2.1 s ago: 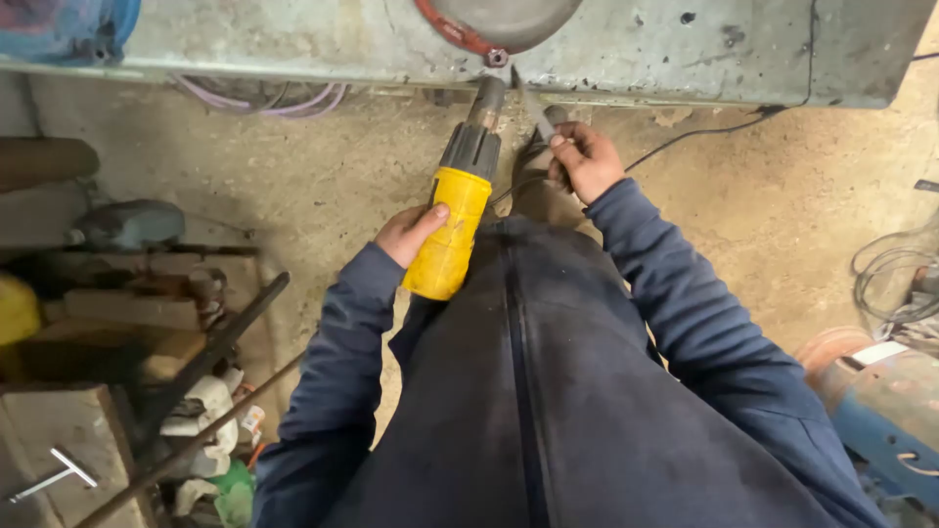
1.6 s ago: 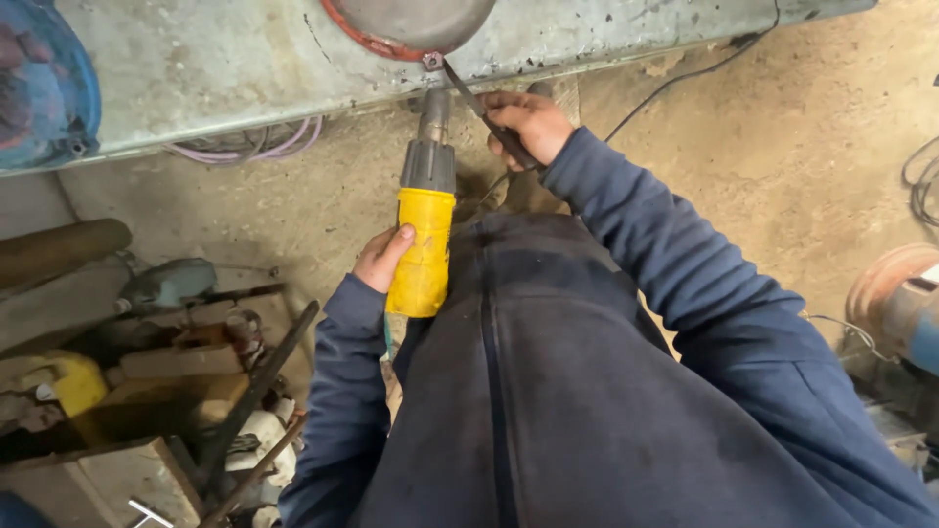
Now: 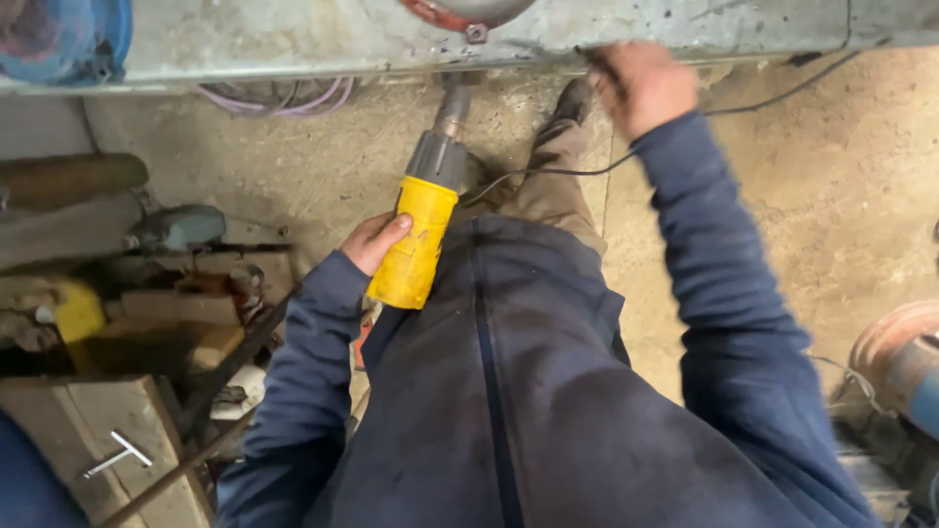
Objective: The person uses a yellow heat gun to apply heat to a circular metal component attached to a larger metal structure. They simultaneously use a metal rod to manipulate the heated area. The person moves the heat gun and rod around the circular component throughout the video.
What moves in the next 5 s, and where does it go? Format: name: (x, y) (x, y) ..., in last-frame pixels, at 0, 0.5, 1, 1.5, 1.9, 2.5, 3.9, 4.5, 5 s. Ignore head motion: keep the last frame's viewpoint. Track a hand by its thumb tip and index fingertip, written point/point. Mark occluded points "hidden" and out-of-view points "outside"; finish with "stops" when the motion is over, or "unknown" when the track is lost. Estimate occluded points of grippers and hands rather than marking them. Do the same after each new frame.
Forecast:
yellow heat gun: (427, 198) (433, 205) (433, 205) (435, 206) (425, 223) (425, 203) (416, 189) stops
black-handled knife: (578, 51) (576, 14) (568, 37) (653, 125) (641, 156) (561, 132) (485, 77) outside outside
left hand: (405, 218)/(426, 229) (415, 229)/(429, 230) (415, 227)/(431, 230) (412, 232)/(428, 226) (401, 249)/(419, 229) (408, 236)/(426, 216) (404, 221)/(418, 205) (405, 223)/(414, 205) (407, 225)/(424, 203)
right hand: (593, 77)/(601, 57) (601, 21)/(608, 10) (591, 34)/(600, 24) (641, 135)/(659, 129) (635, 172)/(650, 171) (569, 155)/(585, 152) (508, 95)/(496, 78) outside outside

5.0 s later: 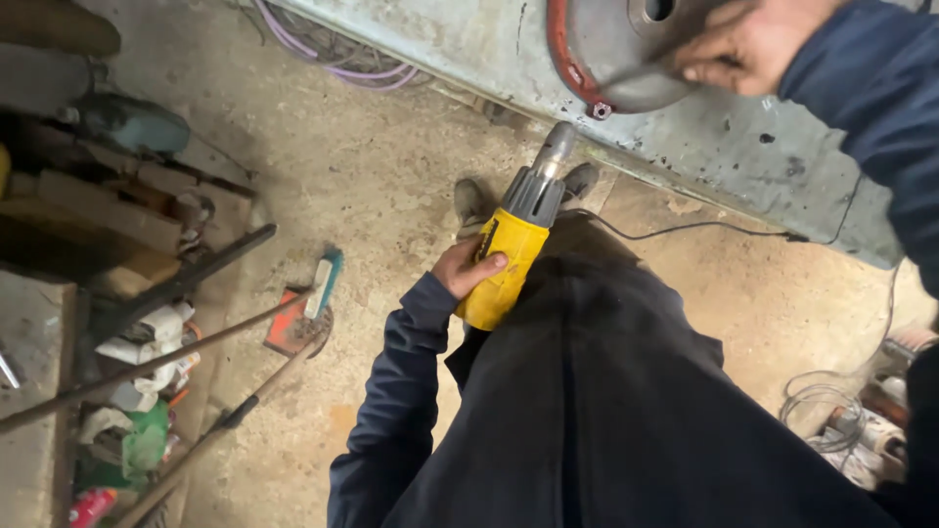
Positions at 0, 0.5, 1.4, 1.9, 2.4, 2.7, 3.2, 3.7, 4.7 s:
yellow heat gun: (519, 229) (550, 228) (567, 224) (564, 222) (567, 219) (564, 217) (564, 213) (545, 169) (513, 147)
black-handled knife: (663, 67) (672, 46) (698, 56) (674, 30) outside outside outside outside (663, 7)
left hand: (500, 258)/(507, 240) (540, 260)/(539, 245) (558, 256)/(551, 239) (555, 255)/(551, 232) (557, 252)/(554, 231) (556, 250)/(550, 228) (556, 244)/(547, 229) (528, 195)/(528, 210) (495, 155)/(506, 173)
right hand: (696, 77)/(673, 64) (723, 39)/(697, 40) (744, 24)/(721, 25) outside outside outside outside outside (683, 28)/(700, 20)

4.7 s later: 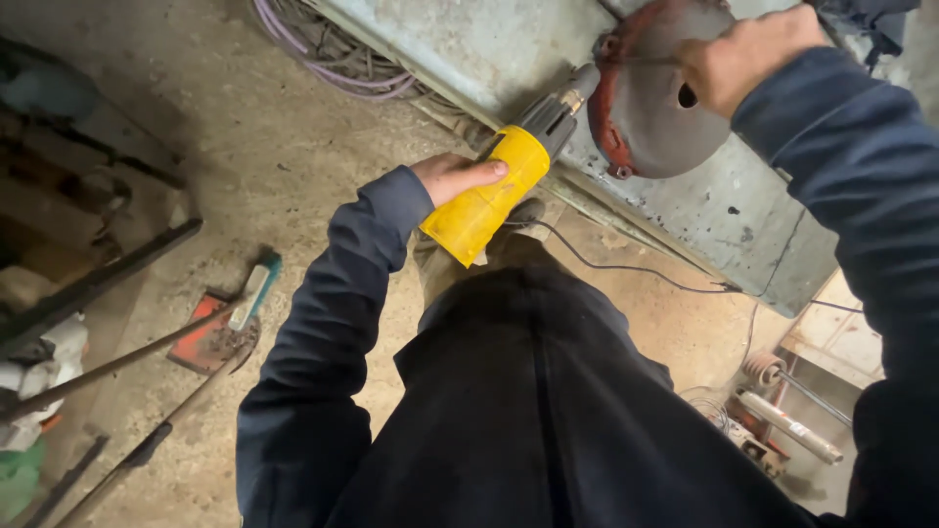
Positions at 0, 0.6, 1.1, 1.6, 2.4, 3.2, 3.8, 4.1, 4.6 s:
yellow heat gun: (514, 163) (509, 158) (509, 162) (512, 176) (516, 231) (513, 212) (507, 182) (510, 199) (517, 224)
black-handled knife: (668, 60) (678, 30) (682, 80) (650, 106) (685, 90) (701, 73) (701, 96) (711, 141) (629, 195)
round metal cover with red rim: (666, 91) (666, 91) (666, 91) (666, 91) (729, 61) (694, 89) (670, 108) (626, 125) (626, 125)
left hand: (500, 167)/(497, 186) (499, 166)/(495, 189) (494, 170)/(490, 191) (497, 187)/(495, 202) (508, 251)/(501, 247) (493, 230)/(485, 226) (493, 199)/(488, 196) (494, 216)/(488, 208) (503, 247)/(491, 235)
right hand: (683, 83)/(695, 79) (719, 50)/(721, 41) (707, 81)/(691, 80) (679, 105)/(690, 88) (705, 120)/(699, 75) (667, 90)/(709, 92) (697, 115)/(719, 102) (701, 160)/(717, 152) (637, 214)/(629, 221)

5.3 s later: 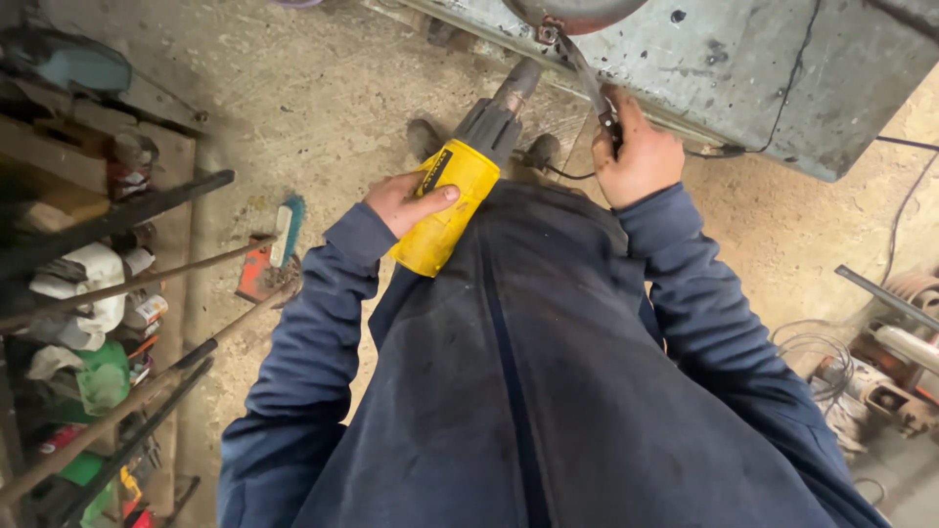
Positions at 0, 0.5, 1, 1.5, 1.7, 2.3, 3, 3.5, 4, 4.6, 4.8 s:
yellow heat gun: (468, 169) (464, 166) (455, 161) (452, 166) (451, 174) (453, 201) (448, 184) (472, 187) (475, 187) (472, 183) (457, 172)
black-handled knife: (600, 101) (608, 92) (596, 59) (609, 41) (609, 94) (645, 173) (632, 207) (643, 128) (626, 129) (620, 134) (622, 148)
left hand: (453, 194)/(452, 188) (444, 187)/(448, 180) (433, 183)/(443, 174) (435, 188)/(437, 181) (430, 200)/(434, 191) (428, 227)/(440, 213) (417, 205)/(434, 195) (450, 206)/(455, 200) (452, 205)/(455, 202) (447, 201)/(454, 197) (432, 196)/(446, 192)
right hand: (602, 134)/(607, 88) (619, 113)/(621, 82) (640, 88)/(620, 59) (635, 67)/(626, 47) (621, 107)/(613, 82) (636, 188)/(632, 190) (642, 214)/(613, 222) (652, 155)/(657, 123) (630, 156)/(632, 123) (624, 159)/(626, 123) (632, 169)/(633, 139)

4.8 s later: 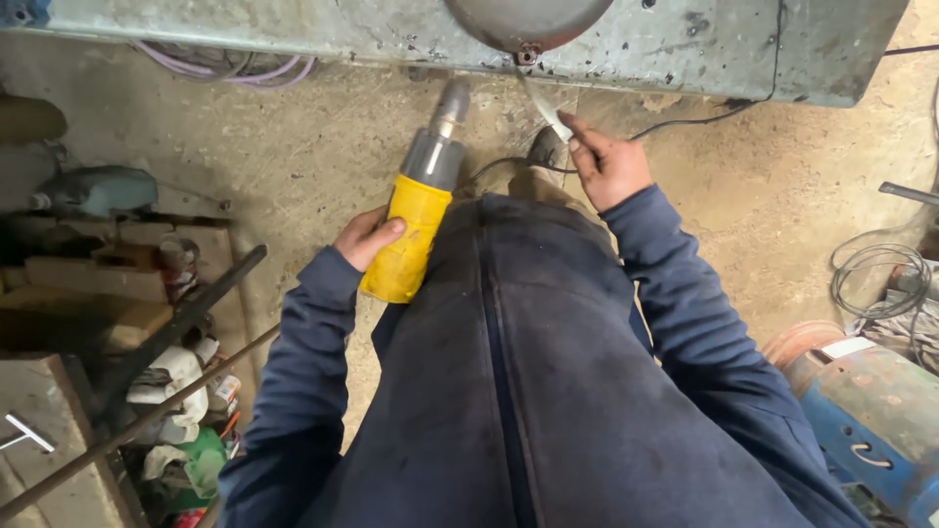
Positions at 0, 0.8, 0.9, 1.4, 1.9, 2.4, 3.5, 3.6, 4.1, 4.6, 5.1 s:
yellow heat gun: (420, 195) (405, 197) (406, 194) (397, 195) (408, 195) (405, 193) (400, 185) (400, 186) (397, 185) stops
black-handled knife: (559, 126) (577, 126) (576, 122) (600, 134) (595, 125) (572, 119) (535, 112) (554, 123) (568, 75) (566, 57) (594, 110)
left hand: (401, 224)/(417, 216) (389, 228)/(408, 214) (390, 229)/(408, 215) (385, 232)/(407, 217) (392, 235)/(405, 210) (381, 226)/(396, 200) (377, 218)/(395, 194) (376, 217)/(395, 194) stops
right hand: (575, 142)/(566, 114) (591, 136)/(582, 112) (588, 135)/(578, 111) (608, 150)/(605, 130) (607, 159)/(607, 121) (579, 149)/(580, 116) (574, 122)/(550, 110) (583, 141)/(568, 123) (579, 96)/(587, 87) (582, 72)/(584, 65) (602, 122)/(600, 107)

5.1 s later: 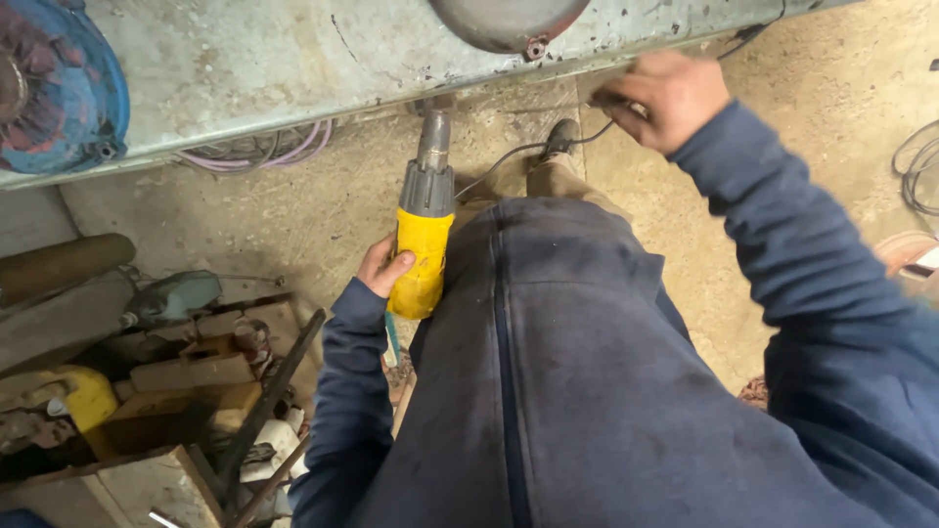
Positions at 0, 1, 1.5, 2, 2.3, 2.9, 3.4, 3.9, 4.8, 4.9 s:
yellow heat gun: (425, 220) (426, 239) (450, 215) (462, 215) (464, 216) (463, 218) (458, 223) (455, 215) (448, 217) (448, 218)
black-handled knife: (594, 101) (628, 76) (610, 134) (558, 111) (551, 123) (551, 128) (549, 137) (557, 132) (565, 133) (565, 132)
left hand: (412, 255)/(426, 235) (413, 266)/(418, 243) (442, 247)/(444, 231) (457, 244)/(451, 228) (462, 247)/(451, 229) (458, 247)/(450, 226) (451, 253)/(447, 233) (444, 245)/(444, 237) (434, 242)/(436, 238) (434, 244)/(434, 241)
right hand: (605, 110)/(599, 96) (644, 91)/(611, 103) (620, 154)/(617, 157) (573, 133)/(570, 114) (559, 142)/(559, 116) (560, 144)/(556, 130) (552, 155)/(552, 139) (561, 147)/(563, 133) (568, 144)/(571, 130) (568, 143)/(571, 129)

